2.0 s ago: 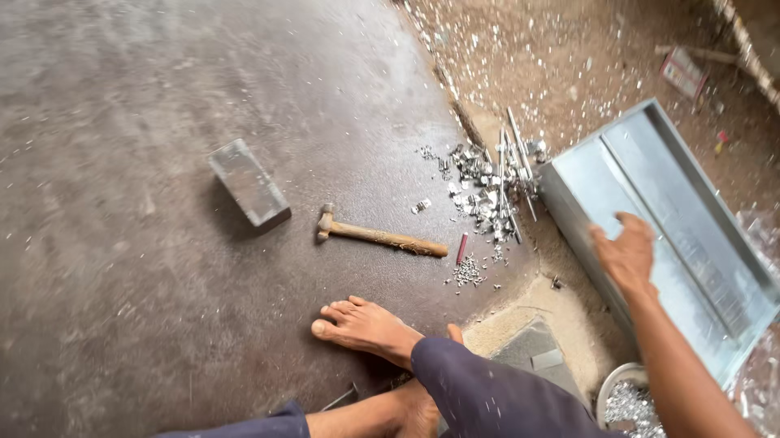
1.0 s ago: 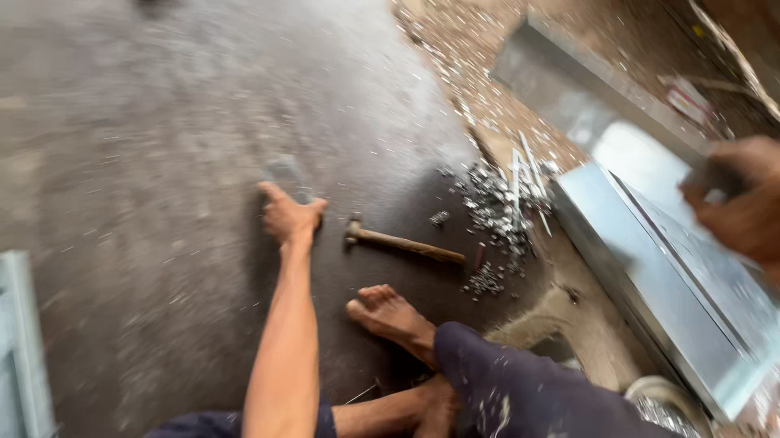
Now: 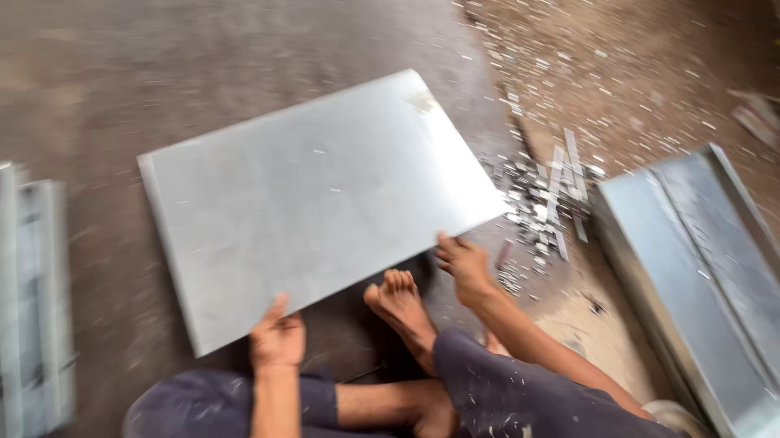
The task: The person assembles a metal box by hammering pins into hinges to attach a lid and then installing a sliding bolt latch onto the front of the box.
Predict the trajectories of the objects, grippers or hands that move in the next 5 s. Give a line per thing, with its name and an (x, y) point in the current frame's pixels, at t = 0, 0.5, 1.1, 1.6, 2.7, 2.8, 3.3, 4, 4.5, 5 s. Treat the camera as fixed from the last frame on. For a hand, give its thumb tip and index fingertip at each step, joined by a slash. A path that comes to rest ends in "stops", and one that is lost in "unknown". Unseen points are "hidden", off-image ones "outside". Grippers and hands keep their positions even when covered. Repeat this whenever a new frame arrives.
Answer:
galvanized sheet-metal box lid: (319, 204) (324, 182) stops
wooden-handled hammer: (433, 212) (433, 212) (433, 212) (489, 258) (534, 325) stops
steel sliding bolt with hasp: (575, 167) (575, 167) (575, 167) (575, 167) (575, 167) (575, 167) (575, 167) (575, 167) (599, 184) (536, 158)
small steel bolt guide bracket: hidden hidden hidden hidden hidden hidden hidden hidden (375, 215) (330, 219)
small steel bolt guide bracket: hidden hidden hidden hidden hidden hidden hidden hidden (359, 225) (355, 199)
small steel latch staple: hidden hidden hidden hidden hidden hidden hidden hidden (360, 219) (262, 209)
left hand: (279, 300)/(277, 291) (374, 281)/(376, 285) (486, 254)/(482, 248) (461, 257)/(461, 246) (533, 250)/(530, 253) (541, 250)/(538, 251) (527, 242)/(529, 253) (537, 246)/(533, 252) (385, 211)/(370, 185) (338, 219)/(333, 205)
right hand: (443, 232)/(440, 238) (549, 229)/(562, 217) (529, 206)/(542, 195) (500, 280)/(505, 262) (560, 274)/(563, 265) (562, 258)/(566, 249) (556, 262)/(553, 255) (584, 201)/(584, 208) (559, 205)/(577, 205) (517, 194)/(508, 195)

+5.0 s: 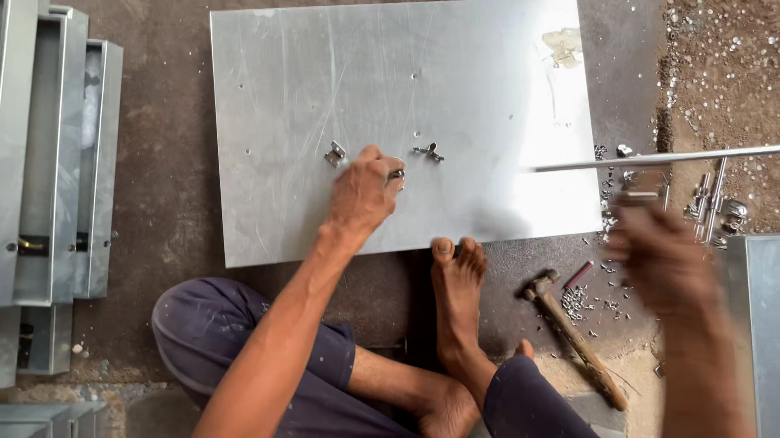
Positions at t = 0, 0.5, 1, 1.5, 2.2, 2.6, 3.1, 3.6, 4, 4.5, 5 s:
steel sliding bolt with hasp: (652, 161) (481, 171) (452, 225) (410, 258) (420, 234) (458, 172) (427, 171) (396, 191) (396, 194) (396, 195) (407, 204)
small steel bolt guide bracket: (395, 178) (393, 197) (446, 246) (410, 291) (415, 262) (439, 191) (409, 186) (406, 218) (403, 221) (402, 220) (395, 219)
small steel bolt guide bracket: (429, 152) (429, 152) (414, 154) (410, 176) (423, 227) (474, 170) (444, 169) (402, 185) (401, 192) (401, 185) (404, 148)
small steel latch staple: (335, 153) (335, 153) (335, 153) (335, 153) (335, 153) (354, 161) hidden hidden hidden hidden hidden
left hand: (404, 181)/(402, 163) (398, 186)/(395, 173) (404, 144)/(408, 137) (396, 167)/(400, 162) (391, 203)/(398, 198) (351, 159)/(349, 159) (377, 227)/(374, 220) (386, 223)/(386, 206) (388, 219)/(386, 206) (397, 168)/(384, 150) (405, 132)/(382, 113)
right hand: (619, 213)/(606, 208) (487, 206)/(471, 202) (481, 235)/(465, 238) (440, 251)/(457, 279) (454, 232)/(442, 257) (476, 198)/(457, 192) (440, 203)/(428, 195) (424, 218)/(415, 189) (430, 212)/(414, 189) (432, 214)/(414, 184) (442, 226)/(432, 195)

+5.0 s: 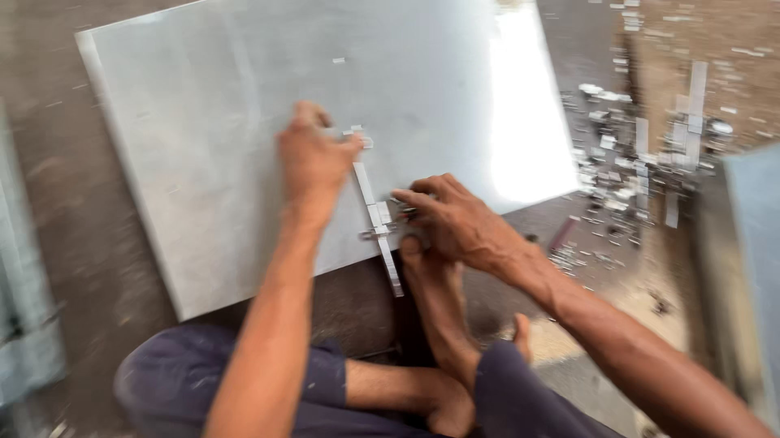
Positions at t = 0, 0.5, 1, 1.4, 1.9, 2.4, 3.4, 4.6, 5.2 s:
steel sliding bolt with hasp: (379, 217) (350, 211) (345, 210) (344, 211) (344, 212) (343, 210) (347, 211) (338, 203) (338, 203)
small steel bolt guide bracket: (358, 142) (326, 141) (324, 140) (322, 141) (322, 142) (323, 142) (325, 145) (322, 131) (322, 131)
short red marking pen: (562, 235) (542, 222) (362, 231) (351, 235) (324, 246) (333, 221) (287, 158) (383, 202) (371, 215)
left hand: (356, 135)/(323, 120) (349, 218)/(310, 126) (353, 219)/(320, 127) (353, 218)/(320, 129) (353, 217)/(320, 130) (353, 218)/(321, 130) (355, 215)/(327, 133) (341, 209)/(329, 188) (389, 213)/(381, 192)
right hand: (423, 230)/(404, 199) (541, 223)/(568, 211) (383, 226)/(379, 213) (371, 236)/(364, 220) (353, 244)/(345, 229) (354, 208)/(353, 197) (322, 155)/(315, 139) (404, 198)/(404, 186) (400, 214)/(397, 197)

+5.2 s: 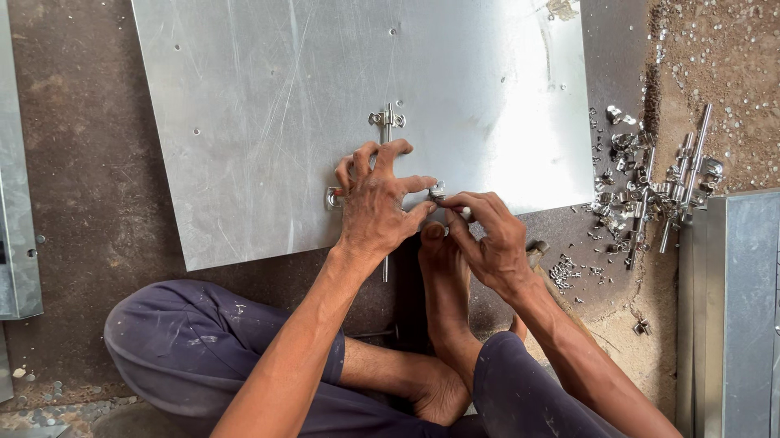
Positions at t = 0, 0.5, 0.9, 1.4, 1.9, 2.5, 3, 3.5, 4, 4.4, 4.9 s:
galvanized sheet-metal box lid: (368, 95) (368, 95) (368, 95) (368, 95) (385, 53) (414, 108) (404, 104) (397, 121) stops
wooden-handled hammer: (555, 292) (555, 292) (555, 292) (555, 292) (555, 292) (555, 292) (555, 292) (566, 293) (557, 309) (604, 329) (599, 308)
steel sliding bolt with hasp: (388, 195) (388, 195) (389, 186) (372, 223) (346, 280) stops
small steel bolt guide bracket: (388, 119) (388, 119) (392, 119) (404, 250) (414, 229) hidden hidden hidden hidden hidden hidden
small steel latch staple: (436, 193) (437, 193) (433, 190) (503, 239) (524, 232) stops
short red marking pen: (455, 208) (453, 192) (477, 236) (481, 237) stops
round-headed steel punch: (377, 333) (377, 333) (377, 333) (377, 333) (377, 333) (377, 333) (377, 333) (394, 278) (415, 210) (424, 214) (420, 194)
left hand: (434, 213)/(432, 191) (433, 211)/(434, 184) (389, 176)/(389, 122) (374, 275)/(398, 251) (289, 184)/(312, 200) (349, 236)/(364, 241) (342, 242)/(360, 245) (367, 307)/(367, 299) (417, 208)/(413, 200) (416, 209)/(424, 201) (434, 202)/(437, 193)
right hand: (451, 215)/(452, 197) (455, 200)/(457, 185) (480, 246)/(489, 233) (500, 240)/(505, 231) (596, 139)/(583, 167) (565, 193)/(561, 206) (555, 201)/(551, 209) (541, 303)/(563, 285) (545, 352)/(546, 320) (552, 347)/(548, 307) (541, 335)/(540, 299)

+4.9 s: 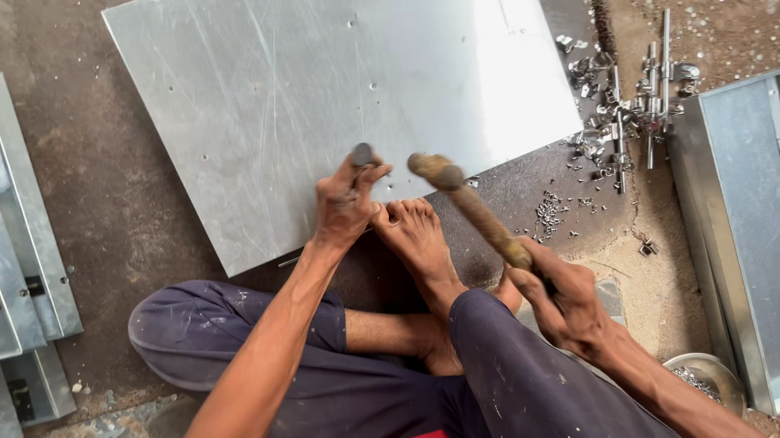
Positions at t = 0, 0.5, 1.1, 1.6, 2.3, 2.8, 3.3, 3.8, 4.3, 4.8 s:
galvanized sheet-metal box lid: (339, 97) (339, 97) (339, 97) (339, 97) (339, 97) (339, 97) (338, 111) (319, 126) stops
wooden-handled hammer: (483, 219) (533, 208) (524, 196) (534, 162) (542, 172) (537, 184) (581, 57) (405, 179) (362, 142) (364, 155)
round-headed steel punch: (360, 164) (397, 176) (388, 142) (416, 142) (414, 158) (414, 157) (183, 198) (226, 163) (342, 131) (341, 129)
left hand: (383, 169)/(384, 160) (398, 179)/(401, 167) (405, 149)/(404, 142) (424, 147)/(425, 135) (421, 159)/(426, 145) (424, 159)/(426, 153) (175, 195)/(174, 193) (223, 169)/(227, 157) (330, 139)/(328, 126) (329, 133)/(331, 125)
right hand: (513, 272)/(508, 238) (550, 276)/(547, 253) (532, 265)/(528, 235) (545, 244)/(539, 220) (551, 252)/(545, 226) (541, 255)/(533, 232) (541, 122)/(570, 118) (470, 218)/(470, 197) (449, 207)/(449, 193) (438, 210)/(437, 183)

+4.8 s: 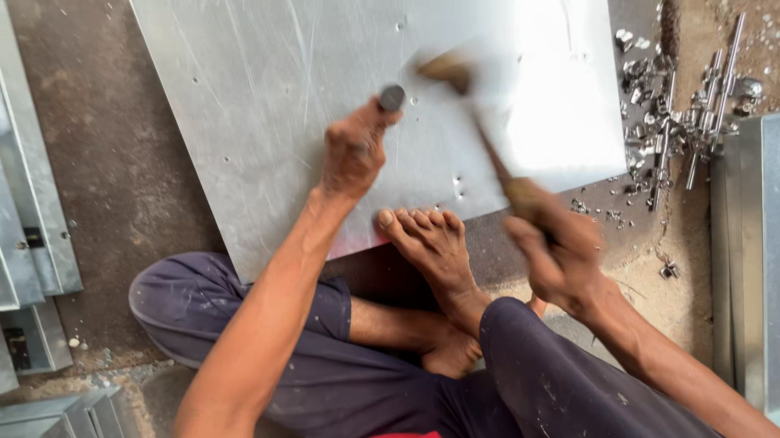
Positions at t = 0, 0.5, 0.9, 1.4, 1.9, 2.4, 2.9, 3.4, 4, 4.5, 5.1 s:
wooden-handled hammer: (494, 158) (656, 130) (508, 153) (532, 270) (543, 272) stops
steel sliding bolt with hasp: (354, 234) (354, 234) (354, 234) (354, 234) (354, 234) (352, 256) (349, 272) (362, 249) stops
small steel bolt guide bracket: hidden hidden hidden hidden hidden hidden hidden hidden (336, 258) (203, 289) (439, 239)
small steel bolt guide bracket: hidden hidden hidden hidden (396, 240) (396, 240) (393, 262) (403, 247) (403, 247) (403, 247) hidden
round-headed steel punch: (389, 103) (413, 95) (414, 101) (419, 185) (422, 257) (425, 320) (425, 320) (425, 320) (425, 320) hidden hidden
left hand: (391, 110)/(395, 102) (417, 100)/(417, 91) (411, 106)/(417, 102) (378, 283)/(370, 264) (306, 238)/(315, 224) (363, 264)/(322, 216) (358, 267)/(325, 220) (359, 294)/(366, 264) (329, 269)/(330, 248) (226, 291)/(219, 263) (442, 257)/(443, 241)
right hand: (511, 217)/(510, 186) (590, 227)/(591, 201) (531, 221)/(530, 192) (560, 306)/(566, 285) (521, 209)/(514, 190) (402, 219)/(432, 172) (414, 198)/(426, 174) (462, 200)/(463, 178) (587, 206)/(590, 204) (588, 212)/(588, 207) (568, 219)/(571, 216)

